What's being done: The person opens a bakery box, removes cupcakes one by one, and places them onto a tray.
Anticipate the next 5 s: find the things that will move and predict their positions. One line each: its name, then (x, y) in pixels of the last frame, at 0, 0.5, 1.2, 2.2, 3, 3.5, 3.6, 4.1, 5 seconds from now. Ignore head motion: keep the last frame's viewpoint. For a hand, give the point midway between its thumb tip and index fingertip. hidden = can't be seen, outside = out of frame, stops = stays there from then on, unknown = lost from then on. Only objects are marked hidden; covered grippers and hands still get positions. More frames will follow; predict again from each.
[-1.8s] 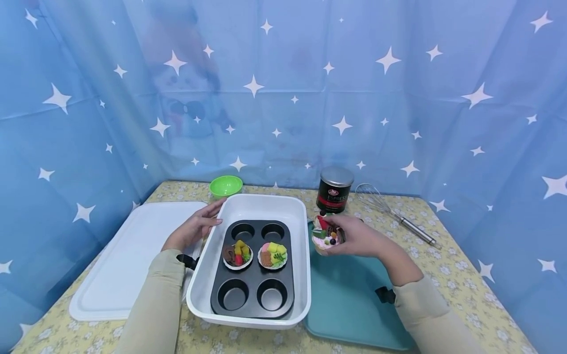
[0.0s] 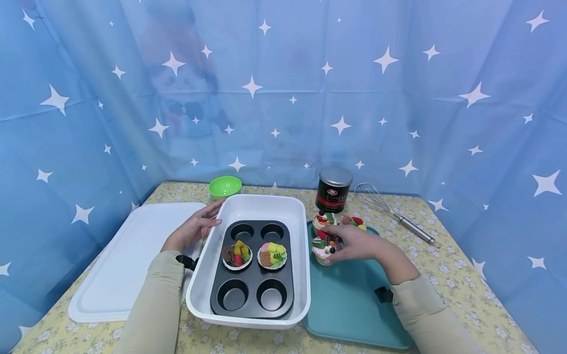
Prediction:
right hand: (330, 245) (330, 245) (331, 243) (284, 232) (241, 255) (241, 259) stops

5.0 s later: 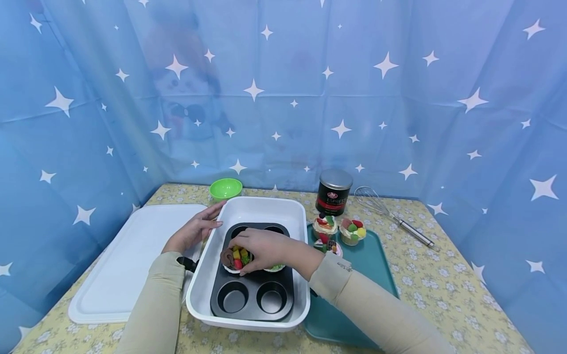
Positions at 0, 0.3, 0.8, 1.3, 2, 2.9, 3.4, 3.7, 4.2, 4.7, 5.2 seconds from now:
chocolate cupcake with fruit topping: (236, 259) (236, 258) (235, 252) (245, 242) (288, 234) (350, 224) (365, 238) (365, 249) (361, 255) stops
right hand: (240, 262) (240, 262) (240, 254) (249, 245) (292, 235) (351, 225) (368, 238) (367, 248) (364, 253) (365, 252) (367, 249)

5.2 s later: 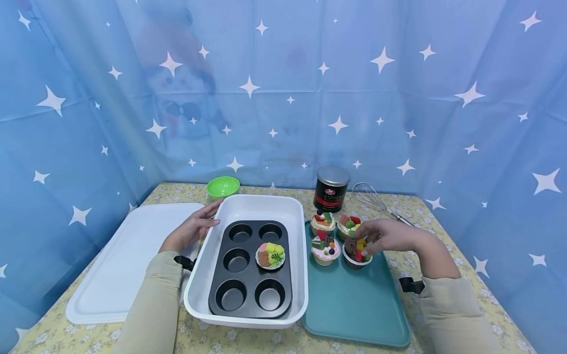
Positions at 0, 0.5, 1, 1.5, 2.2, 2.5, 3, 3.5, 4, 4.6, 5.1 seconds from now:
cupcake with yellow, pink and green topping: (270, 256) (270, 256) (270, 256) (270, 256) (270, 257) (270, 256) (270, 256) (269, 256) (268, 253) (272, 246) (278, 238)
right hand: (364, 245) (349, 233) (296, 237) (267, 251) (267, 260) (272, 258) (271, 259) (271, 259) (270, 256) (274, 249) (282, 242)

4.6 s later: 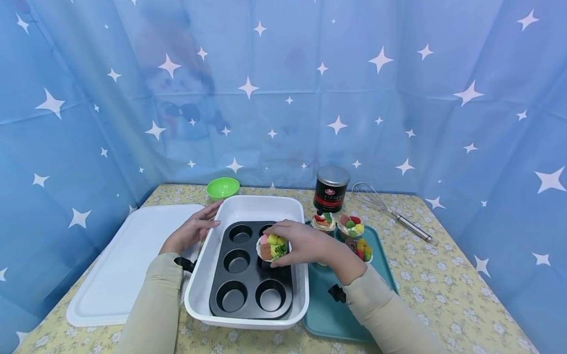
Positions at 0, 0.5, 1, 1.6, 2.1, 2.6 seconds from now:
cupcake with yellow, pink and green topping: (272, 247) (279, 239) (305, 240) (326, 255) (328, 280) hidden
right hand: (274, 250) (282, 243) (306, 242) (330, 258) (332, 285) unknown

